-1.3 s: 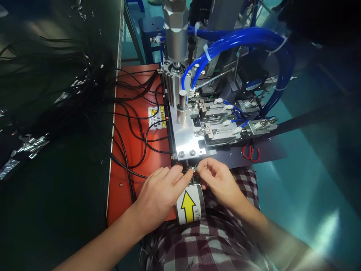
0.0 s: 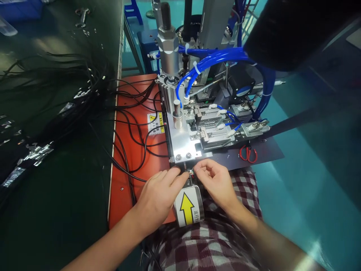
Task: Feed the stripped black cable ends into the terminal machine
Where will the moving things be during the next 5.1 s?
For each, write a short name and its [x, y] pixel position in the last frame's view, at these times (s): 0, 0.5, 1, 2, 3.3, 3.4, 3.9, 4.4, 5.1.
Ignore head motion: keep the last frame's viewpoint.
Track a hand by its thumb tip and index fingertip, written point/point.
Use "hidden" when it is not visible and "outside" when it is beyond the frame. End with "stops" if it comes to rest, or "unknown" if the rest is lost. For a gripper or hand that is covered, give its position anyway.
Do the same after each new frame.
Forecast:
black cable with stripped end: [132, 175] [131, 176] [131, 175] [132, 173] [134, 174] [134, 175] [127, 174] [132, 173] [123, 178]
left hand: [180, 183]/[187, 174] [182, 183]/[187, 175] [181, 183]/[187, 175] [176, 182]/[184, 173] [177, 184]/[186, 174] [178, 184]/[186, 174] [152, 193]/[167, 179] [152, 200]/[163, 180] [150, 199]/[164, 180]
right hand: [195, 167]/[195, 171] [196, 169]/[195, 174] [194, 167]/[195, 173] [199, 175]/[197, 179] [194, 164]/[196, 173] [194, 165]/[196, 175] [203, 164]/[197, 173] [217, 174]/[209, 181] [228, 189]/[222, 193]

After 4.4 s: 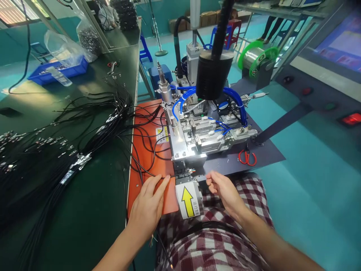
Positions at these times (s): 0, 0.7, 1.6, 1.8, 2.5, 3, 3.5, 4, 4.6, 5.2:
black cable with stripped end: [146, 171] [140, 174] [146, 164] [143, 158] hidden hidden hidden hidden hidden hidden
black cable with stripped end: hidden [154, 253] [154, 253] [154, 253] [153, 200] [147, 178] [149, 176] [146, 174] stops
left hand: [160, 192]/[169, 178] [159, 191]/[169, 177] [157, 183]/[165, 168] [155, 170]/[164, 159] [134, 202]/[144, 196] [183, 195]/[190, 197] [194, 182]/[197, 188] [190, 178]/[192, 176] [191, 179]/[187, 184] [191, 181]/[188, 187]
right hand: [210, 170]/[207, 179] [222, 183]/[219, 189] [222, 181]/[220, 188] [224, 182]/[223, 188] [180, 232]/[175, 239] [199, 187]/[196, 184] [199, 177]/[199, 182] [192, 175]/[193, 181] [189, 184]/[191, 192] [191, 180]/[192, 184]

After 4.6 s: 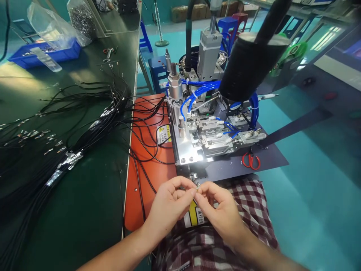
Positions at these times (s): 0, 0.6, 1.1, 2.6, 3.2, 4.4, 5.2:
left hand: [200, 188]/[194, 193] [201, 191]/[196, 196] [203, 202]/[199, 204] [197, 188]/[193, 191] [195, 191]/[194, 185] [186, 183]/[193, 177] [186, 184]/[193, 178]
right hand: [196, 193]/[197, 201] [200, 189]/[200, 194] [201, 192]/[204, 200] [197, 187]/[201, 196] [199, 180]/[204, 189] [198, 172]/[203, 179] [199, 173]/[202, 179]

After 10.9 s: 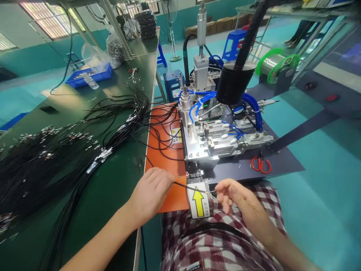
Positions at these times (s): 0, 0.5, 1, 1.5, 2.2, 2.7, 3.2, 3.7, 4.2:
black cable with stripped end: [178, 184] [163, 172] [165, 174] [163, 175] [164, 174] [164, 175] [161, 172] stops
left hand: [167, 183]/[174, 184] [194, 194]/[196, 191] [202, 184]/[209, 188] [197, 182]/[205, 179] [199, 182]/[206, 182] [198, 181]/[203, 178] [197, 175]/[196, 181] [197, 176]/[196, 182] [200, 180]/[198, 185]
right hand: [229, 184]/[217, 192] [206, 191]/[205, 194] [213, 176]/[210, 180] [206, 175]/[207, 183] [205, 176]/[207, 184] [199, 181]/[202, 187] [201, 177]/[202, 182] [200, 177]/[201, 182] [198, 175]/[202, 182]

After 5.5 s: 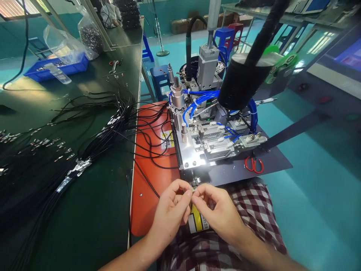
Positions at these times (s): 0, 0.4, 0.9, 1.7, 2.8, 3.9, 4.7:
right hand: [193, 196]/[195, 203] [195, 192]/[198, 197] stops

